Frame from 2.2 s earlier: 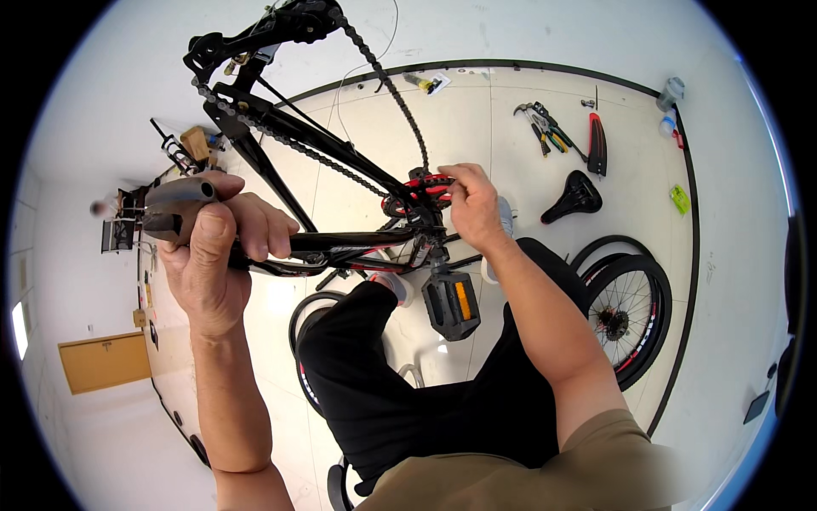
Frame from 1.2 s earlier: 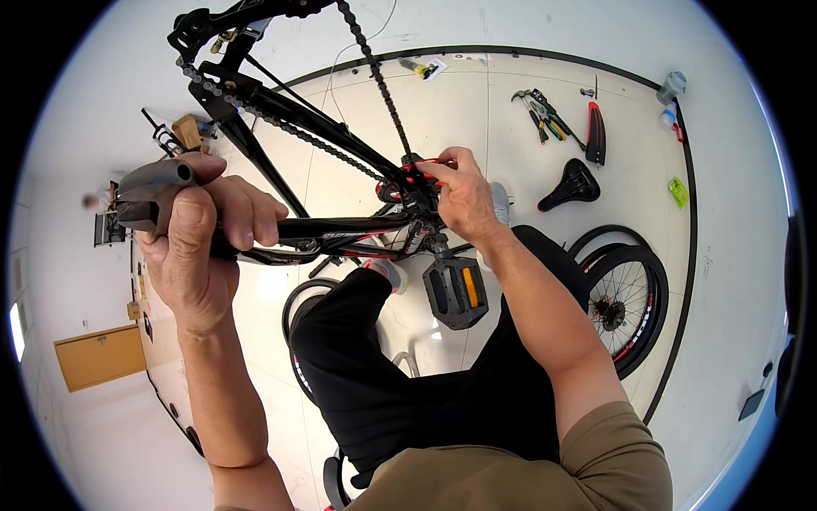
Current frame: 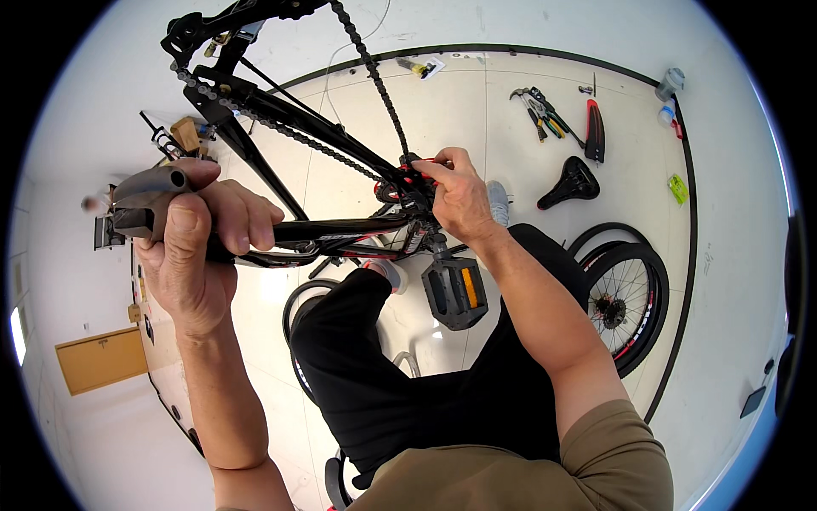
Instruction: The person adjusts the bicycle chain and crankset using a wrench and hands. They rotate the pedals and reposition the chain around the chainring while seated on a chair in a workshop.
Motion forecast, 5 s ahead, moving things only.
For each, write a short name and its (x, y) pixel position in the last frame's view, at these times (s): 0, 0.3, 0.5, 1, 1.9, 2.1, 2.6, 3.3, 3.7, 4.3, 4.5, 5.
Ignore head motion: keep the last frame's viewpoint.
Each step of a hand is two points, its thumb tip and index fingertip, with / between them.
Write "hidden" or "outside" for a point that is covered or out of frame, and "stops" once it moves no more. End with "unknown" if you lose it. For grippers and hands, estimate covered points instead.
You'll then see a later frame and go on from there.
bicycle chain: (393, 112) (394, 113) (410, 113) (410, 113) (408, 108) (399, 108) (410, 107) (409, 109) (400, 110) (418, 108) (407, 110) (411, 111)
right hand: (441, 182)/(419, 166) (444, 179)/(423, 165) (444, 178)/(428, 163) (446, 173)/(428, 157) (427, 167)/(422, 159) (429, 169)/(420, 159) (437, 162)/(426, 148) (441, 167)/(426, 151) (440, 173)/(422, 157) (432, 170)/(427, 158) (427, 169)/(423, 162) (430, 169)/(426, 164)

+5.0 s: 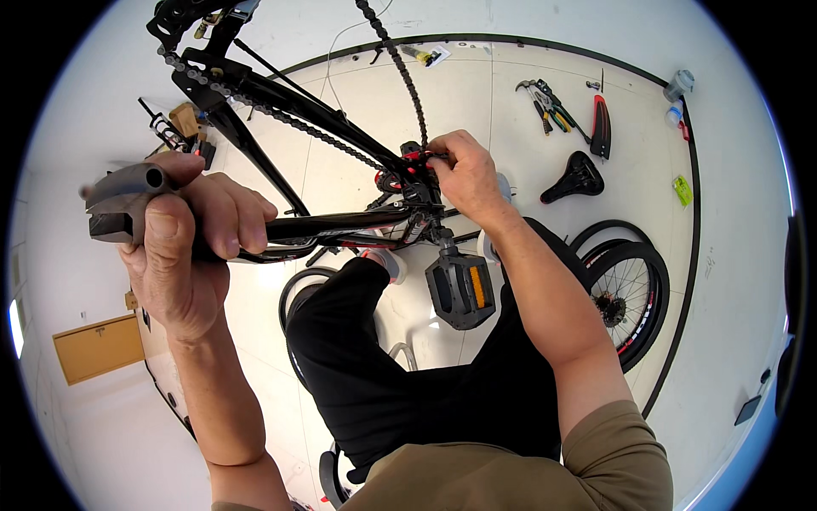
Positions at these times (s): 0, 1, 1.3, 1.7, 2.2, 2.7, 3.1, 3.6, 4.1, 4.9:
black bicycle frame: (332, 224) (329, 225) (328, 228) (317, 230) (309, 240) (321, 231) stops
adjustable wrench: (129, 208) (128, 209) (128, 211) (135, 193) (154, 187) (134, 204) stops
bicycle chain: (415, 98) (415, 101) (400, 100) (420, 92) (428, 79) (414, 92) (418, 92) (407, 91) (408, 90) (434, 94)
left hand: (150, 217)/(208, 142) (149, 221)/(204, 144) (149, 222)/(205, 142) (164, 194)/(210, 140) (182, 182)/(226, 139) (158, 208)/(208, 149) (159, 209)/(208, 149) (161, 208)/(209, 150) (163, 210)/(205, 151) (155, 209)/(205, 147)
right hand: (433, 159)/(429, 154) (444, 159)/(429, 157) (444, 162)/(427, 158) (453, 162)/(435, 152) (470, 162)/(463, 147) (430, 165)/(428, 149) (438, 161)/(428, 147) (440, 161)/(423, 148) (437, 161)/(426, 145) (431, 153)/(428, 148)

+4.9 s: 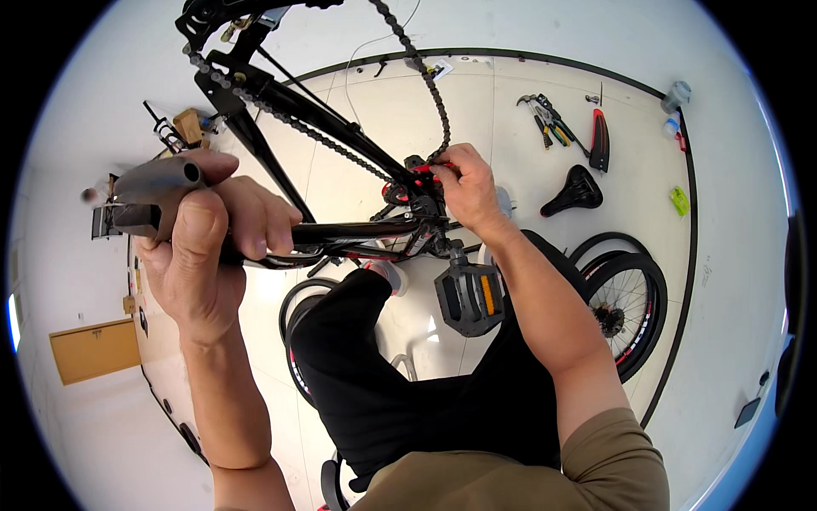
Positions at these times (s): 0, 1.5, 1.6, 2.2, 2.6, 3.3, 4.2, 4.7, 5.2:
black bicycle frame: (342, 233) (357, 228) (364, 229) (378, 225) (387, 218) (363, 233) (326, 235) (334, 217) (342, 213)
adjustable wrench: (154, 199) (155, 198) (154, 200) (153, 196) (153, 198) (153, 210) (236, 145) (237, 128) (231, 122)
bicycle chain: (440, 109) (415, 111) (423, 112) (419, 113) (415, 109) (419, 108) (389, 108) (409, 92) (419, 84)
crankset with red chainring: (419, 185) (417, 187) (419, 186) (428, 183) (428, 183) (425, 185) (423, 185) (426, 177) (431, 169)
black pedal with orange reflector: (470, 299) (470, 299) (470, 299) (470, 299) (470, 299) (470, 299) (497, 279) (510, 260) (528, 244)
left hand: (182, 205)/(234, 148) (183, 206)/(239, 140) (181, 212)/(236, 143) (176, 212)/(230, 144) (180, 211)/(222, 145) (184, 215)/(228, 153) (256, 112)/(262, 106) (252, 92)/(264, 94) (245, 79)/(253, 100)
right hand: (438, 166)/(434, 161) (446, 173)/(434, 166) (453, 169)/(437, 162) (487, 158)/(474, 152) (473, 176)/(469, 169) (475, 182)/(474, 172) (544, 231)/(521, 198) (532, 234)/(519, 206) (532, 223)/(528, 212)

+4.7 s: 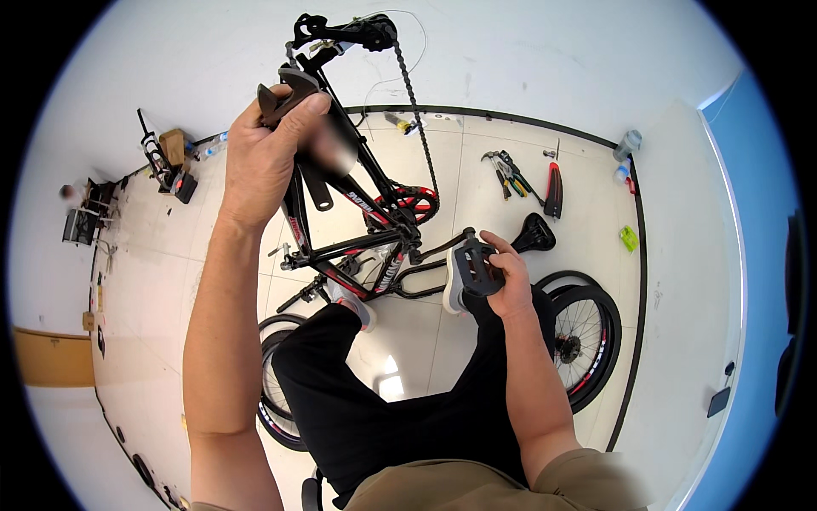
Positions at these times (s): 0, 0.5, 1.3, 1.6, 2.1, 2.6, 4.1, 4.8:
black bicycle frame: (357, 207) (366, 203) (356, 199) (355, 197) (345, 197) (351, 193) (363, 191) (366, 193)
adjustable wrench: (299, 125) (299, 118) (296, 115) (298, 113) (301, 107) (297, 110) (281, 108) (282, 108)
black pedal with orange reflector: (479, 268) (492, 264) (487, 258) (485, 262) (471, 274) (429, 296) (345, 303) (344, 302)
left hand: (323, 101)/(322, 107) (324, 89)/(316, 108) (317, 85)/(319, 98) (323, 82)/(318, 103) (328, 82)/(324, 95) (326, 85)/(321, 101) (304, 81)/(311, 92) (304, 84)/(311, 93)
right hand: (494, 256)/(482, 235) (492, 254)/(489, 245) (471, 258)/(491, 240) (474, 265)/(491, 250) (458, 273)/(467, 268) (424, 302)/(429, 299) (353, 310)/(347, 306) (354, 307)/(347, 304)

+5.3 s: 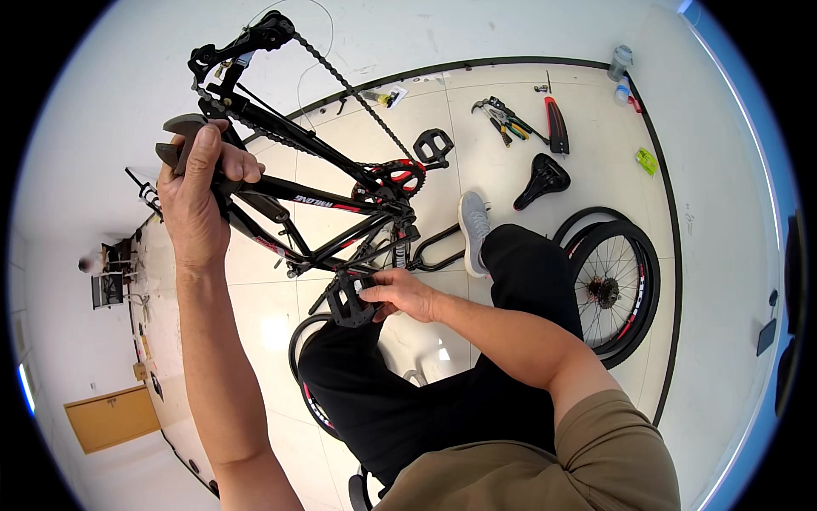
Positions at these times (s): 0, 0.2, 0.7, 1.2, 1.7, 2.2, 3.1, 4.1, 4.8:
black bicycle frame: (317, 202) (317, 202) (318, 202) (311, 204) (293, 222) (288, 237) (305, 244) (306, 246) (308, 238)
adjustable wrench: (202, 157) (202, 157) (203, 157) (203, 158) (212, 160) (227, 175) (227, 143) (230, 140) (236, 125)
bicycle chain: (366, 109) (366, 109) (367, 101) (361, 103) (364, 119) (342, 121) (330, 119) (292, 146) (292, 146)
crankset with red chainring: (392, 184) (392, 184) (391, 185) (391, 185) (385, 189) (376, 193) (374, 200) (351, 221) (351, 221)
black pedal with orange reflector: (350, 300) (350, 301) (357, 292) (361, 288) (365, 287) (415, 253) (442, 242) (407, 278) (407, 278)
left hand: (209, 129)/(227, 126) (209, 127)/(226, 127) (208, 128)/(226, 127) (209, 128)/(230, 123) (218, 118)/(235, 124) (228, 109)/(238, 120) (243, 113)/(256, 120) (249, 119)/(263, 129) (256, 126)/(267, 119)
right hand: (362, 292)/(358, 296) (362, 291)/(358, 296) (371, 277)/(365, 285) (370, 273)/(367, 283) (379, 269)/(372, 278) (431, 233)/(410, 249) (445, 255)/(454, 216) (433, 254)/(434, 212) (267, 185)/(268, 173)

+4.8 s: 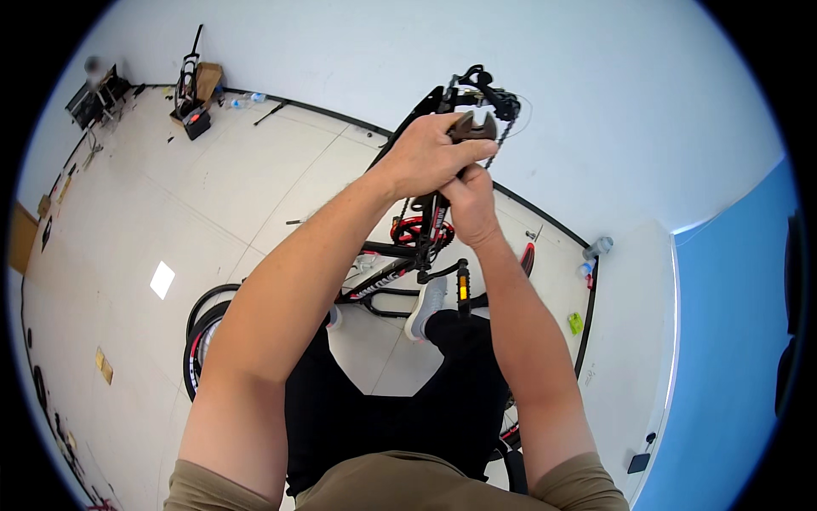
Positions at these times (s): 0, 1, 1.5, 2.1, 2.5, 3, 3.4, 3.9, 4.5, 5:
black bicycle frame: (428, 224) (411, 208) (404, 209) (409, 210) (408, 211) (408, 212) (405, 213) (405, 212) (407, 194) (329, 215)
adjustable wrench: (470, 132) (476, 143) (476, 145) (480, 145) (480, 145) (481, 146) (480, 146) (480, 144) (496, 195) (463, 258)
bicycle chain: (504, 137) (434, 170) (419, 174) (426, 173) (429, 177) (435, 176) (435, 177) (438, 165) (506, 150) (440, 183)
left hand: (493, 152)/(478, 147) (402, 228)/(400, 223) (383, 229)/(384, 225) (393, 235)/(392, 233) (393, 236)/(392, 234) (393, 239)/(393, 235) (393, 238)/(393, 234) (393, 245)/(391, 237) (398, 265)/(387, 235) (386, 266)/(373, 240)
right hand: (433, 172)/(428, 164) (435, 157)/(443, 189) (437, 156)/(445, 190) (439, 157)/(448, 190) (442, 154)/(449, 188) (443, 156)/(449, 184) (441, 157)/(445, 185) (441, 156)/(447, 187) (476, 178)/(455, 178) (448, 251)/(449, 246)

